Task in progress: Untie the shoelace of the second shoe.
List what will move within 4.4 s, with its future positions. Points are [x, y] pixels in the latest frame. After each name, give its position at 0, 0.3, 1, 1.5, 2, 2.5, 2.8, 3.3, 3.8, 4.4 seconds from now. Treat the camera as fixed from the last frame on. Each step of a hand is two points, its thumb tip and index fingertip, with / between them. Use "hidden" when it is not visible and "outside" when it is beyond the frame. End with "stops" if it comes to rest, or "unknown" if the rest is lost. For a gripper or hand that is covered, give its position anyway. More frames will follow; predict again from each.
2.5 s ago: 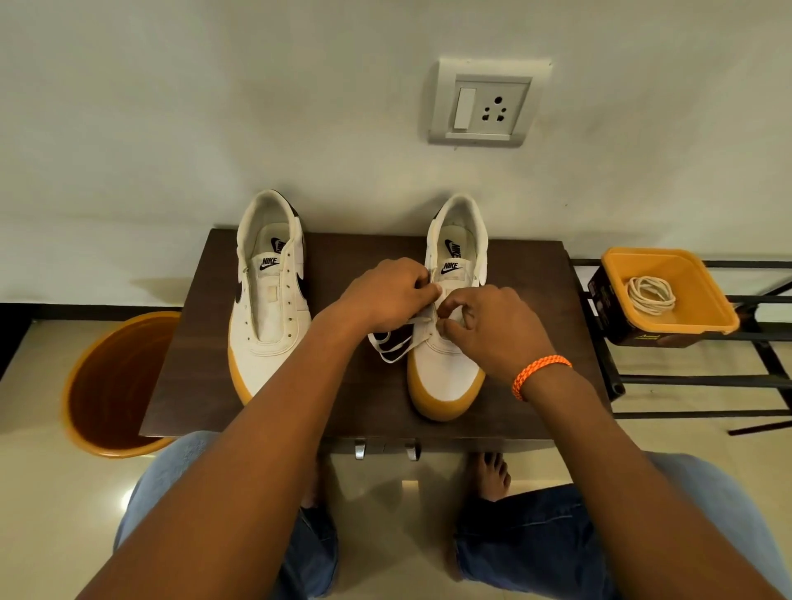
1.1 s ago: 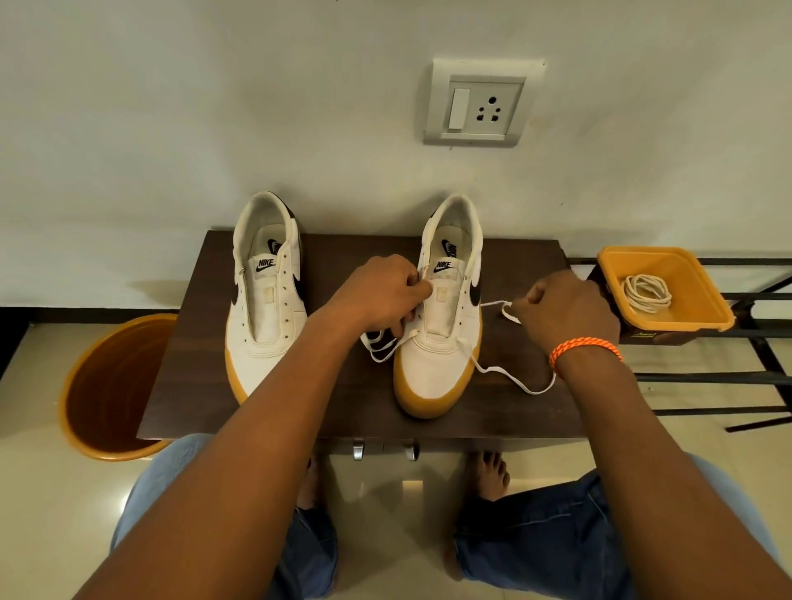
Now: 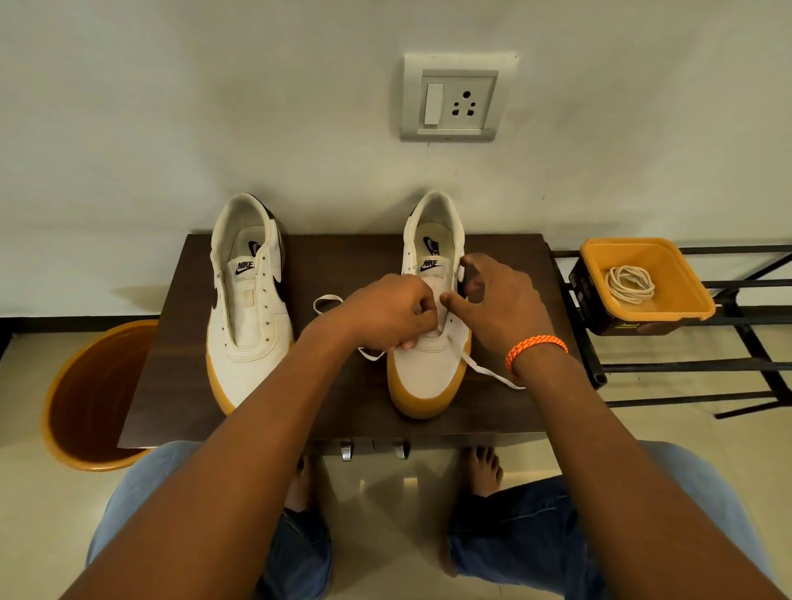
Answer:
loose white flat shoelace: [445, 336] [445, 334] [407, 333] [439, 330] [444, 333] [409, 330] [444, 337] [423, 319] [442, 331] [437, 318]
left hand: [436, 313]/[431, 322] [436, 313]/[433, 317] [414, 285]/[414, 298] [434, 317]/[435, 323] [440, 326]/[447, 325] [411, 284]/[422, 293] [442, 322]/[446, 323] [424, 294]/[426, 306] [441, 322]/[442, 325] [439, 331]/[442, 336]

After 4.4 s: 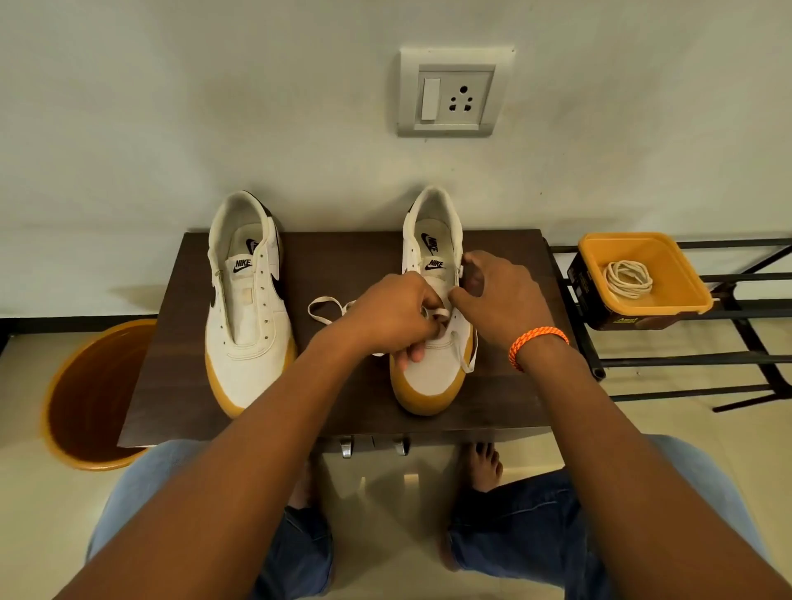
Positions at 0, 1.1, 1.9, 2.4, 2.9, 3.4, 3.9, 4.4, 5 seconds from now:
loose white flat shoelace: [436, 314] [436, 305] [440, 309] [440, 306] [344, 318] [380, 343] [368, 306] [375, 323] [390, 326]
left hand: [437, 327]/[440, 332] [434, 320]/[435, 324] [444, 316]/[443, 321] [442, 318]/[442, 319] [452, 306]/[440, 291] [417, 244]/[416, 270] [360, 198]/[376, 229] [380, 276]/[346, 239] [430, 281]/[403, 289]
right hand: [451, 286]/[457, 268] [445, 284]/[454, 266] [450, 284]/[458, 266] [447, 283]/[457, 271] [451, 283]/[456, 264] [449, 284]/[460, 260] [422, 300]/[425, 294] [423, 307]/[429, 312] [451, 290]/[454, 299]

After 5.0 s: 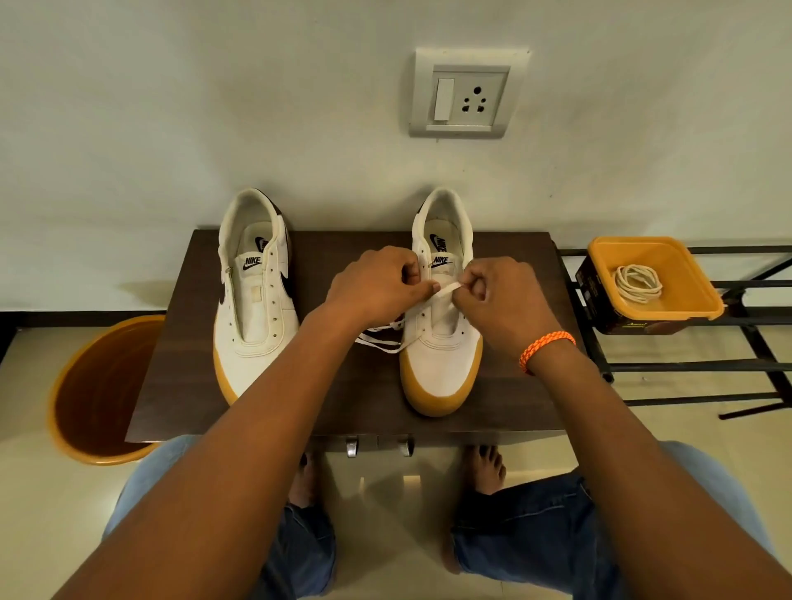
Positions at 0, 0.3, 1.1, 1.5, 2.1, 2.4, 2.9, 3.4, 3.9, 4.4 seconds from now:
loose white flat shoelace: [398, 327] [404, 323] [396, 330] [389, 340] [410, 327] [401, 338] [425, 321] [433, 313] [426, 327] [425, 328]
right hand: [460, 292]/[463, 300] [458, 283]/[482, 297] [467, 308]/[486, 314] [442, 322]/[439, 320] [481, 311]/[482, 304] [445, 320]/[448, 324] [469, 314]/[470, 309] [485, 302]/[494, 311] [452, 310]/[450, 316] [446, 322]/[451, 320]

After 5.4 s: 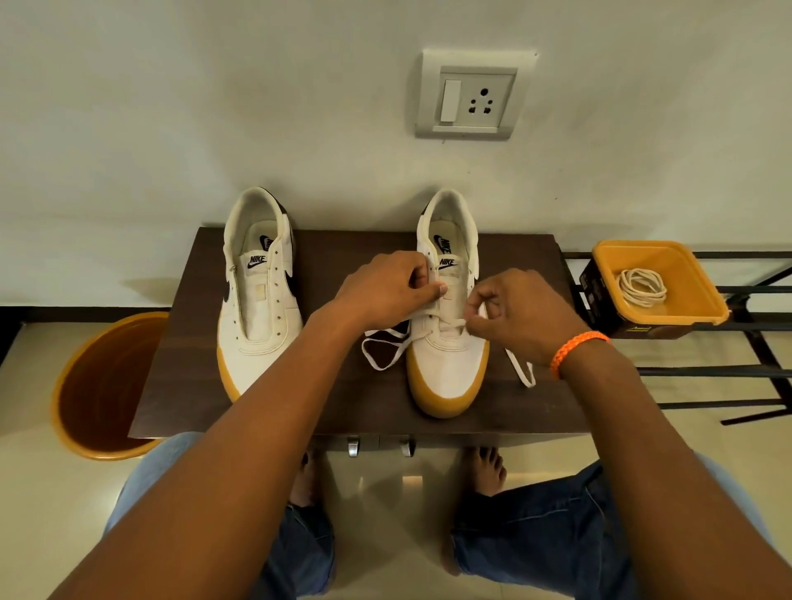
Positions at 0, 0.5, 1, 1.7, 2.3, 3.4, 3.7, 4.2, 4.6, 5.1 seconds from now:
loose white flat shoelace: [436, 327] [407, 336] [452, 323] [450, 324] [419, 327] [465, 325] [454, 333] [433, 326] [429, 320] [433, 325]
left hand: [444, 284]/[418, 291] [443, 285]/[418, 290] [444, 285]/[418, 289] [445, 284]/[418, 289] [436, 280]/[418, 289] [449, 293]/[421, 311] [426, 346]/[415, 342] [410, 281]/[410, 301] [408, 306]/[398, 309] [430, 308]/[438, 302]
right hand: [464, 317]/[470, 319] [441, 330]/[443, 328] [496, 319]/[502, 312] [489, 314]/[492, 321] [444, 328]/[451, 333] [497, 322]/[506, 321] [463, 326]/[466, 329] [460, 324]/[456, 312] [453, 330]/[445, 313] [452, 329]/[453, 316]

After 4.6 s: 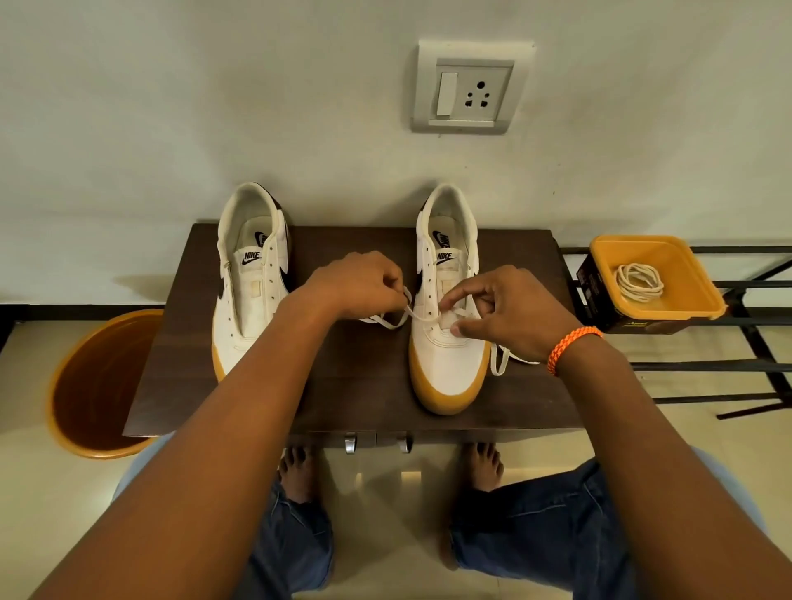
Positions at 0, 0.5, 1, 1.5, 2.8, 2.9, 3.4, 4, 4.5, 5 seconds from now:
loose white flat shoelace: [427, 317] [431, 322] [432, 322] [430, 324] [380, 281] [386, 281] [368, 307] [354, 320] [291, 239] [93, 267]
left hand: [406, 302]/[396, 305] [427, 304]/[435, 298] [425, 316]/[441, 308] [420, 316]/[438, 312] [380, 278]/[386, 281] [363, 277]/[380, 283] [330, 326]/[359, 264] [335, 313]/[339, 293] [284, 255]/[288, 214] [103, 284]/[96, 254]
right hand: [451, 326]/[443, 309] [449, 326]/[451, 313] [448, 325]/[454, 325] [456, 320]/[468, 320] [442, 229]/[433, 235] [429, 243]/[420, 253] [400, 290]/[396, 276] [365, 301]/[366, 300] [282, 245]/[275, 229] [105, 281]/[92, 260]

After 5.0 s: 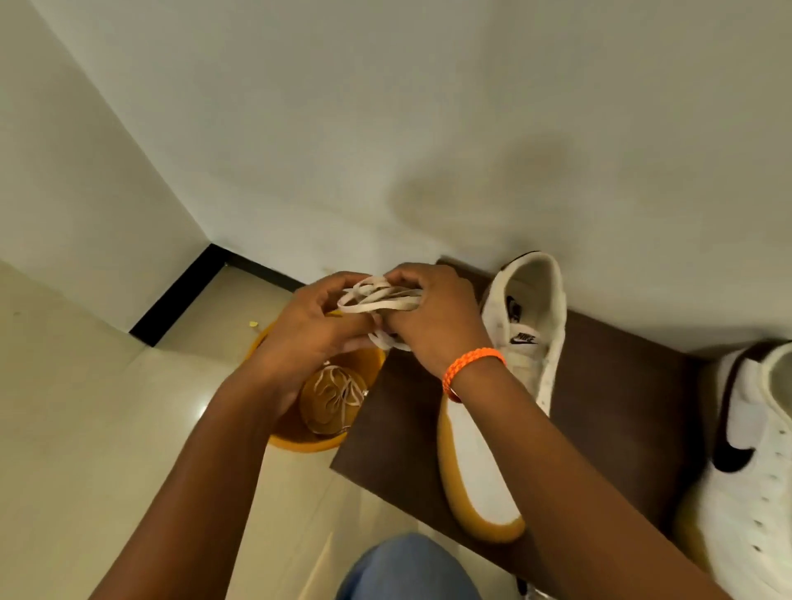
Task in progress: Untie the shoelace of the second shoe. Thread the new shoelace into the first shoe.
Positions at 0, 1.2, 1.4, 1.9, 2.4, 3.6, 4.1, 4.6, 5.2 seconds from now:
coiled white shoelace: outside outside outside outside outside outside hidden outside [772, 462]
coiled white shoelace: hidden hidden outside hidden hidden outside outside [663, 445] [694, 433]
left hand: [383, 324]/[385, 289] [765, 345]/[791, 338] outside outside outside outside outside [681, 452]/[662, 453] [708, 441]/[706, 443]
right hand: [379, 317]/[377, 292] outside/[784, 325] outside outside outside outside unknown

